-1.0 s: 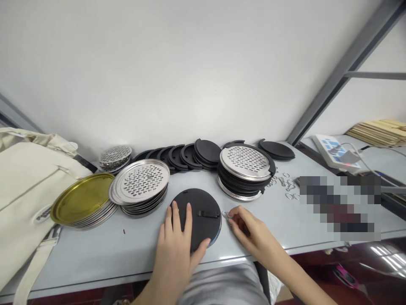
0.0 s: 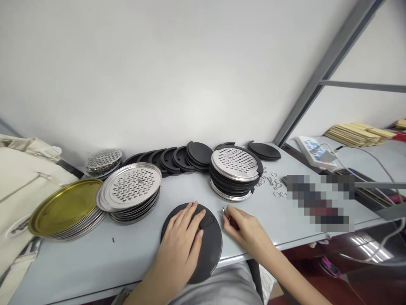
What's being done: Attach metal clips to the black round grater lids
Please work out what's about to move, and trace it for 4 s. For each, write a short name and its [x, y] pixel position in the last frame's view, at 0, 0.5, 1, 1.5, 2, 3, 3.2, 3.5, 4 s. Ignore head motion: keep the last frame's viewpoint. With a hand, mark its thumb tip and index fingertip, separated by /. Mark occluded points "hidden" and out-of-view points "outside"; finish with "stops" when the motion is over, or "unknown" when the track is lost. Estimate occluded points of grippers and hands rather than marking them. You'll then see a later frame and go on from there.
black round grater lid: [191, 241] [190, 240] [193, 239] [198, 248] [197, 252] [187, 237] stops
small metal clip: [225, 212] [220, 210] [219, 208] [226, 205] [227, 204] [217, 213] [216, 214] [211, 203] [205, 204]
left hand: [198, 231]/[206, 212] [196, 227]/[204, 210] [202, 224]/[205, 206] [205, 217]/[199, 208] [196, 211]/[195, 214] [193, 195]/[189, 207] [189, 199]/[177, 212] [190, 205]/[188, 214] [201, 213]/[200, 215]
right hand: [226, 218]/[228, 224] [222, 213]/[229, 219] [223, 211]/[225, 214] [229, 207]/[234, 211] [230, 207]/[235, 210] [222, 214]/[218, 214] [221, 213]/[217, 213] [218, 205]/[212, 204] [210, 207]/[205, 200]

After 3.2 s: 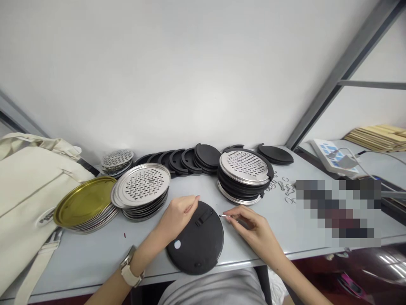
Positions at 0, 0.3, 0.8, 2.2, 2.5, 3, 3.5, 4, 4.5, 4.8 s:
small metal clip: [224, 216] [219, 205] [213, 205] stops
left hand: [197, 200]/[185, 212] [198, 206]/[196, 214] [208, 215]/[207, 217] [207, 217]/[204, 220] [207, 217]/[204, 220] [208, 216]/[205, 219] stops
right hand: [229, 215]/[224, 215] [226, 207]/[219, 206] [217, 209]/[213, 202] [217, 207]/[211, 207] [216, 207]/[209, 205] [216, 207]/[211, 207] [216, 207]/[213, 209] [215, 208]/[209, 209] [216, 208]/[211, 210] [216, 209]/[211, 212]

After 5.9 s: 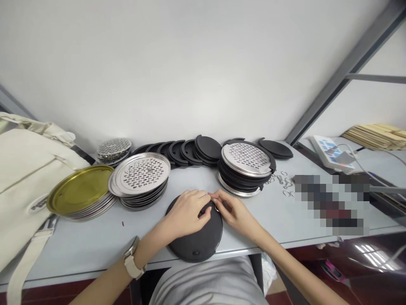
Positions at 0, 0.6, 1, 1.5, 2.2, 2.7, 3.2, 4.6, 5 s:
black round grater lid: [193, 226] [194, 227] [194, 227] [194, 226] [194, 226] [195, 223] [192, 223] [188, 213] [190, 209]
small metal clip: [212, 198] [212, 199] [212, 199] [212, 198] [212, 197] [216, 197] [215, 198] [218, 190] [215, 192]
left hand: [209, 208]/[210, 208] [209, 209]/[210, 208] [209, 208]/[209, 208] [208, 206]/[207, 209] [208, 206]/[206, 209] [205, 199]/[205, 202] [205, 204]/[201, 209] [201, 202]/[201, 203] [202, 197]/[201, 198]
right hand: [215, 200]/[212, 204] [215, 201]/[212, 205] [217, 203]/[213, 206] [217, 202]/[213, 205] [217, 201]/[213, 204] [219, 199]/[216, 200] [220, 200]/[215, 193] [221, 191]/[221, 199] [218, 194]/[215, 193]

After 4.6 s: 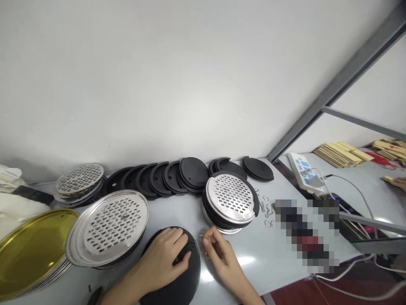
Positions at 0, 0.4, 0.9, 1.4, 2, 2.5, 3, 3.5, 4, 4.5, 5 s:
black round grater lid: [170, 270] [173, 264] [170, 266] [165, 279] stops
small metal clip: [202, 237] [200, 238] [196, 243] [193, 252] [194, 253] [193, 250] stops
left hand: [185, 251]/[185, 254] [186, 244]/[185, 246] [184, 247]/[182, 250] [185, 259]/[183, 261] [186, 261]/[181, 265] [186, 259]/[183, 261] stops
right hand: [206, 240]/[206, 247] [203, 243]/[199, 238] [201, 246]/[203, 254] [197, 255]/[202, 263] [198, 254]/[203, 267] [197, 252]/[202, 267] [198, 252]/[200, 264] stops

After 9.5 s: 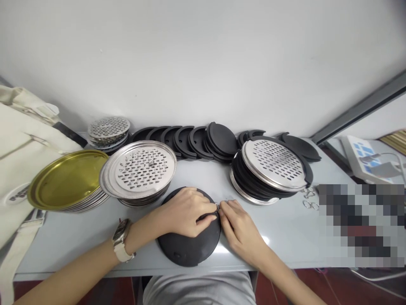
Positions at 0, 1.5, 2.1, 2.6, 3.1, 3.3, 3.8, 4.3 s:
small metal clip: [218, 208] [221, 199] [219, 213] [218, 209] [222, 211] [219, 211] [218, 204] [216, 203]
left hand: [213, 216]/[205, 218] [212, 210]/[208, 209] [219, 211]/[220, 210] [216, 201]/[218, 204] [223, 204]/[224, 207] [218, 201]/[221, 206] [216, 201]/[222, 202] [205, 195]/[212, 201]
right hand: [221, 212]/[221, 222] [226, 204]/[225, 211] [226, 209]/[234, 225] [239, 205]/[241, 221] [241, 203]/[241, 218] [228, 203]/[227, 212] [220, 211]/[226, 222] [221, 209]/[224, 221]

